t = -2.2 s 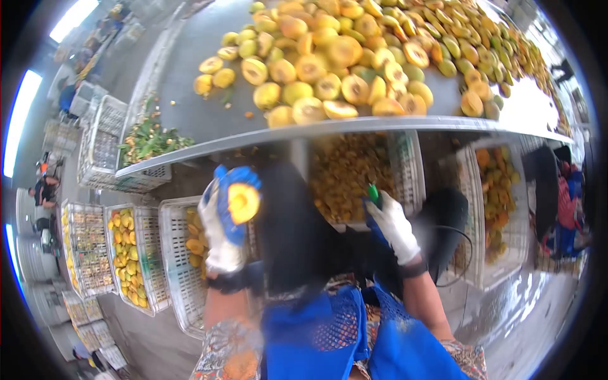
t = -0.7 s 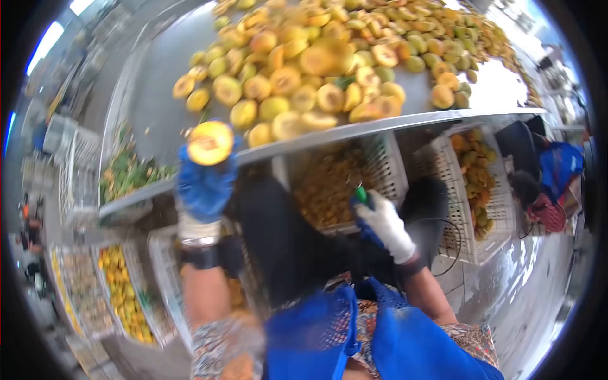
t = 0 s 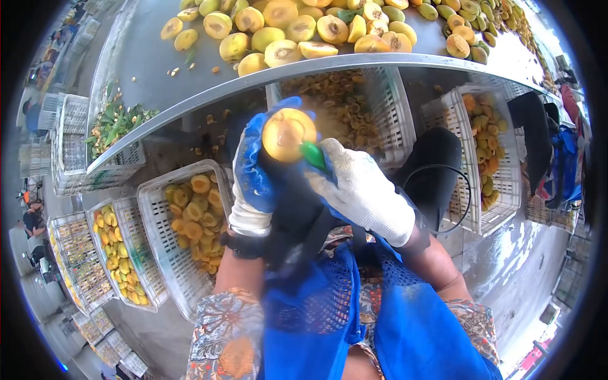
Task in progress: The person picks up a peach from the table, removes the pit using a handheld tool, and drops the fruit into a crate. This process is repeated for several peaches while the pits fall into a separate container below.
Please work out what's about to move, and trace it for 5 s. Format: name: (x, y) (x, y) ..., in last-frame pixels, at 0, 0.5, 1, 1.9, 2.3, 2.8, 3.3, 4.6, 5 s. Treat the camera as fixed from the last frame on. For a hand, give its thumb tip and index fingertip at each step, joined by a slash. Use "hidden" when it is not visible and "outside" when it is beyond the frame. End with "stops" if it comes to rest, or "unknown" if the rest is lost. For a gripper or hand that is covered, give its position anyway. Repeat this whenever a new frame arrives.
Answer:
green-handled pitting tool: (312, 154) (303, 158) (306, 164) (313, 182) (312, 188) (314, 173) (314, 174) (363, 150) (363, 142)
orange-yellow peach half: (288, 135) (291, 138) (290, 146) (304, 164) (305, 169) (303, 156) (309, 160) (173, 200) hidden
left hand: (266, 122)/(289, 108) (261, 115)/(298, 115) (259, 119)/(302, 124) (292, 129)/(313, 144) (299, 130)/(317, 144) (292, 119)/(309, 126) (306, 120)/(322, 137) (150, 169)/(165, 172) (268, 52)/(248, 30)
right hand: (310, 174)/(320, 155) (301, 182)/(313, 166) (302, 186)/(314, 174) (310, 198)/(309, 210) (304, 200)/(305, 214) (309, 183)/(310, 197) (314, 185)/(310, 203) (364, 157)/(371, 151) (362, 151)/(371, 151)

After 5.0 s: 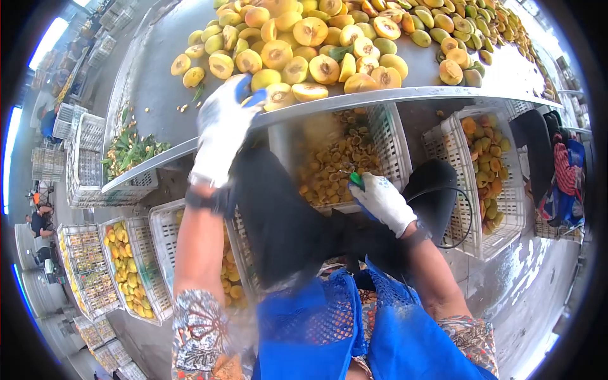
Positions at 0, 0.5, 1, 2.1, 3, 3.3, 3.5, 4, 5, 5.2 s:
green-handled pitting tool: (355, 179) (366, 173) (318, 187) (314, 221) (317, 215) (320, 206) (327, 214) (352, 172) (352, 188) (357, 183)
pale yellow peach half: (278, 96) (240, 92) (292, 179) (307, 203) (310, 201) (316, 189) (319, 205) (326, 172) hidden hidden
yellow peach half: (250, 109) (250, 109) (250, 109) (250, 109) (250, 109) (250, 109) (250, 109) (250, 109) (234, 108) (231, 107)
left hand: (262, 99)/(244, 78) (248, 90)/(239, 79) (264, 155)/(296, 145) (304, 169)/(320, 183) (309, 165)/(325, 181) (305, 157)/(322, 169) (332, 174)/(339, 192) (319, 143)/(330, 148) (263, 100)/(240, 89) (237, 92)/(222, 87)
right hand: (353, 187)/(363, 186) (359, 182)/(362, 189) (316, 205)/(327, 189) (306, 236)/(310, 231) (318, 225)/(311, 240) (323, 212)/(318, 227) (327, 222)/(323, 239) (354, 179)/(341, 194) (347, 196)/(355, 195) (352, 192)/(358, 189)

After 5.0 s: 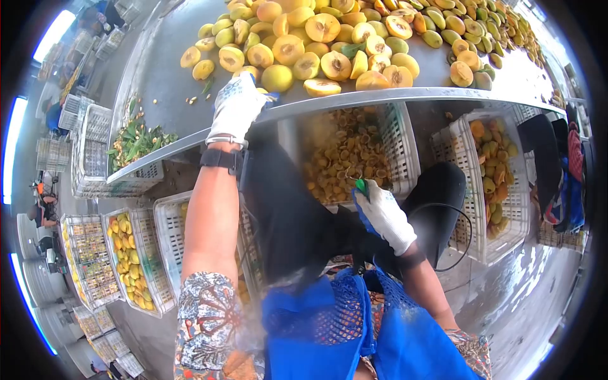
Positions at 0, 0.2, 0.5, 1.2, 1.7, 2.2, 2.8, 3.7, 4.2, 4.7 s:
green-handled pitting tool: (361, 185) (366, 181) (358, 170) (324, 200) (320, 211) (320, 205) (312, 201) (318, 209) stops
yellow peach half: (244, 100) (241, 100) (257, 148) (311, 184) (310, 195) (309, 189) (304, 185) (309, 192) stops
left hand: (274, 94)/(251, 82) (248, 85)/(233, 80) (228, 129)/(264, 112) (291, 155)/(323, 156) (302, 164)/(318, 175) (298, 161)/(315, 169) (286, 159)/(311, 163) (293, 159)/(319, 171) (297, 160)/(317, 168) (299, 160)/(319, 170)
right hand: (356, 193)/(363, 193) (361, 189)/(366, 187) (350, 180)/(356, 175) (322, 222)/(335, 207) (315, 229)/(323, 222) (318, 222)/(328, 217) (308, 218)/(319, 209) (315, 227)/(324, 223) (314, 216)/(326, 213) (313, 221)/(324, 215)

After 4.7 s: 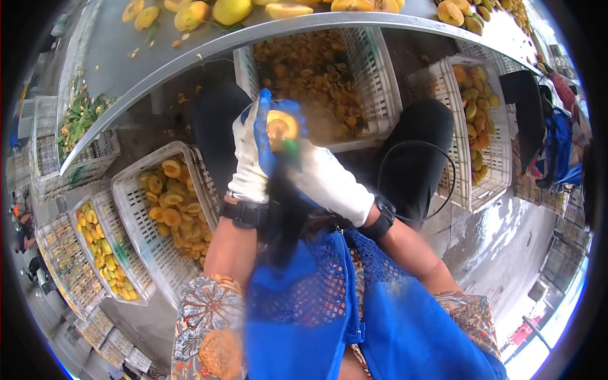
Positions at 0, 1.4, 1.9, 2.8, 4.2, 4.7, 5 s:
green-handled pitting tool: (291, 147) (301, 158) (309, 161) (336, 130) (291, 124) (285, 136) (296, 153)
yellow peach half: (280, 128) (295, 136) (302, 146) (155, 225) hidden hidden hidden
yellow peach half: (192, 16) (192, 16) (192, 16) (192, 16) (270, 102) (274, 115) (285, 134)
left hand: (262, 94)/(288, 106) (283, 97)/(306, 112) (312, 108)/(322, 127) (129, 172)/(120, 169) (225, 77)/(281, 63) (246, 86)/(276, 86) (273, 100)/(294, 111)
right hand: (286, 169)/(298, 160) (293, 173)/(293, 179) (315, 168)/(309, 190) (332, 140)/(345, 142) (286, 152)/(303, 133) (283, 162)/(295, 149) (291, 176)/(290, 178)

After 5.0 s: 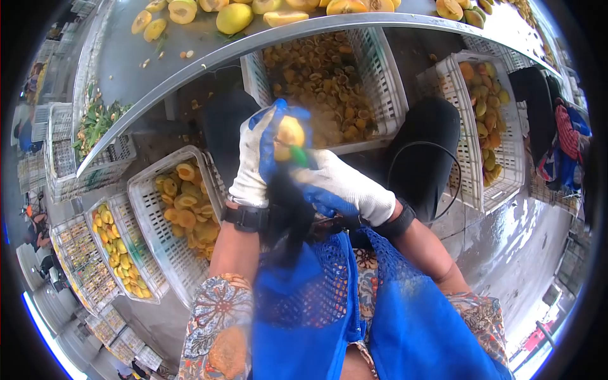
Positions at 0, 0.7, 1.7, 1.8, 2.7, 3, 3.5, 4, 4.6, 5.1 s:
green-handled pitting tool: (297, 155) (293, 160) (290, 159) (294, 160) (343, 116) (341, 137) (360, 123) (305, 109) (287, 145) (285, 156)
yellow peach half: (288, 137) (287, 142) (290, 143) (293, 146) (212, 128) hidden hidden hidden hidden hidden
green-yellow peach half: (235, 18) (235, 18) (235, 18) (235, 18) (235, 18) (235, 18) (230, 14) (244, 94) (270, 126) (277, 136)
left hand: (274, 105)/(296, 115) (282, 103)/(303, 120) (293, 104)/(309, 125) (304, 109)/(316, 132) (174, 100)/(211, 88) (131, 157)/(118, 152) (240, 13)/(225, 3) (200, 80)/(247, 53) (235, 97)/(273, 89) (257, 106)/(285, 108)
right hand: (292, 176)/(293, 179) (285, 177)/(286, 192) (289, 169)/(284, 193) (299, 167)/(290, 190) (341, 129)/(349, 113) (343, 146)/(349, 135) (350, 136)/(355, 139) (300, 132)/(313, 117) (281, 170)/(295, 156) (279, 177)/(284, 185)

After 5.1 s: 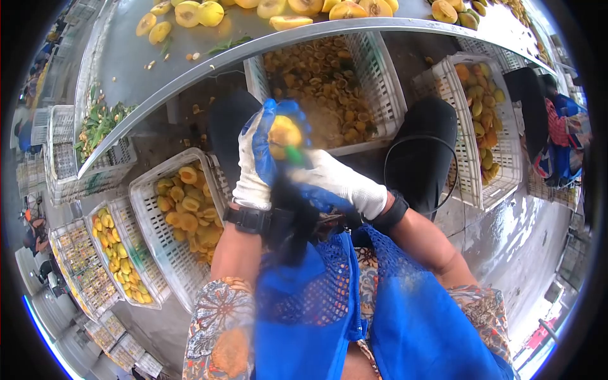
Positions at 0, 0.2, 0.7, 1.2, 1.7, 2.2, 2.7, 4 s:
green-handled pitting tool: (293, 154) (290, 159) (292, 155) (331, 128) (338, 133) (348, 126) (371, 72) (304, 144)
green-yellow peach half: (283, 136) (284, 141) (287, 140) (297, 116) hidden hidden hidden hidden
shallow orange-yellow peach half: (291, 22) (291, 22) (291, 22) (291, 22) (291, 22) (288, 34) (285, 51) (292, 126)
left hand: (265, 105)/(290, 109) (270, 107)/(296, 114) (282, 106)/(303, 118) (273, 84)/(302, 85) (153, 151)/(151, 147) (308, 14)/(270, 0) (273, 41)/(269, 31) (266, 95)/(290, 92)
right hand: (287, 173)/(291, 182) (290, 173)/(291, 190) (299, 163)/(296, 184) (343, 138)/(331, 155) (337, 145)/(348, 143) (344, 135)/(354, 143) (359, 83)/(346, 89) (296, 156)/(303, 155)

